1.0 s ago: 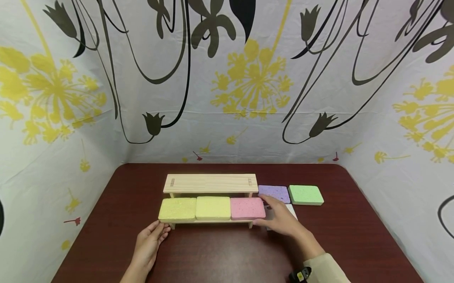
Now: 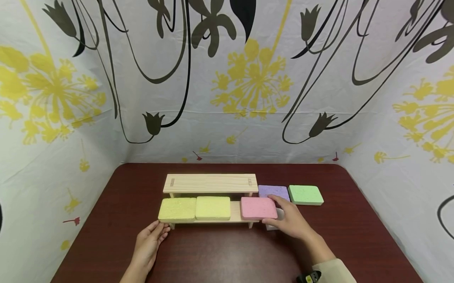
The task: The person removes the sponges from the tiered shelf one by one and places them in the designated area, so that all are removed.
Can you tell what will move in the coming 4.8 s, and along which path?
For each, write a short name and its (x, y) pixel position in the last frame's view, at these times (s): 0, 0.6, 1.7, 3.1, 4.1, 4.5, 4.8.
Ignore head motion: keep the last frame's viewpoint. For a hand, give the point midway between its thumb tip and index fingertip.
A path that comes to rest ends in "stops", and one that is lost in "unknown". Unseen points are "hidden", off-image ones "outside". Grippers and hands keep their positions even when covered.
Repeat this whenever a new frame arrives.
pink sponge: (259, 208) (270, 208) (290, 210) (313, 213) (315, 214) stops
right hand: (269, 208) (280, 208) (300, 210) (324, 213) (327, 213) (327, 211) (320, 205)

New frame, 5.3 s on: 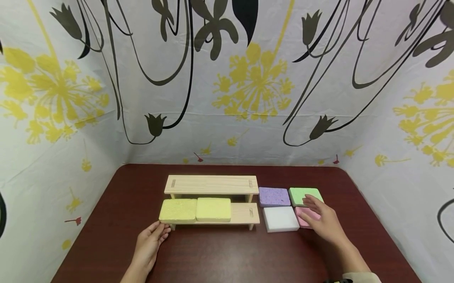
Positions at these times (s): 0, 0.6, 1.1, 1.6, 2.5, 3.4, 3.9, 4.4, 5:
right hand: (305, 204) (291, 208) (281, 208) (271, 206) (255, 209) (241, 211) (234, 214) (230, 211) (227, 209)

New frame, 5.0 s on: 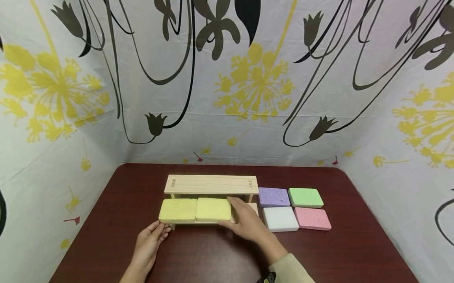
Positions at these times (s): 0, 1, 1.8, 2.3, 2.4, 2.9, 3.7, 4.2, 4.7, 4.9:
light yellow sponge: (214, 209) (227, 215) (241, 217) (251, 222) (253, 223) (262, 227) (275, 232) (284, 236) (288, 241) (289, 246)
right hand: (227, 209) (240, 216) (253, 218) (264, 223) (266, 224) (274, 229) (288, 233) (296, 237) (300, 241) (301, 244)

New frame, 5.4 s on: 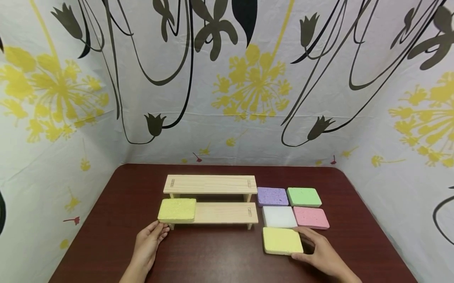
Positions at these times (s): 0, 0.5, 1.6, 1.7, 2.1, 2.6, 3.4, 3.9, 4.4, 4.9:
right hand: (295, 242) (297, 243) (281, 223) (278, 222) (268, 218) (261, 215) (247, 214) (238, 214) (226, 213) (219, 213)

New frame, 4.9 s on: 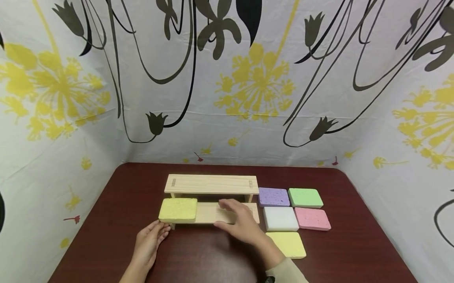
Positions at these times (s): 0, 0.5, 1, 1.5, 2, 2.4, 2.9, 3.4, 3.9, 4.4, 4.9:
darker yellow sponge: (178, 209) (178, 209) (178, 209) (178, 209) (178, 209) (178, 209) (178, 210) (180, 211) (185, 215) (195, 215) (211, 214)
right hand: (220, 213) (211, 212) (205, 208) (201, 209) (198, 208) (195, 207) (193, 210) (195, 210) (200, 214) (210, 214) (226, 214)

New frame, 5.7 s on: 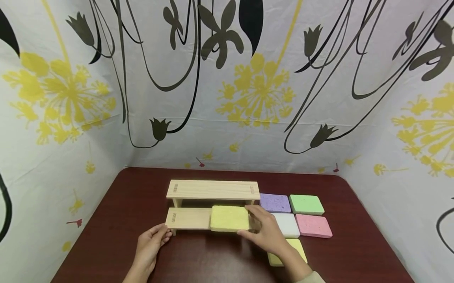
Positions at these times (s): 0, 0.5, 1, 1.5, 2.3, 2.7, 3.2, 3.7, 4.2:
darker yellow sponge: (230, 219) (242, 219) (250, 222) (260, 227) (274, 231) (285, 233) (296, 234) (309, 238) (319, 243)
right hand: (244, 219) (257, 220) (265, 225) (274, 230) (289, 234) (299, 235) (311, 237) (323, 241) (334, 245)

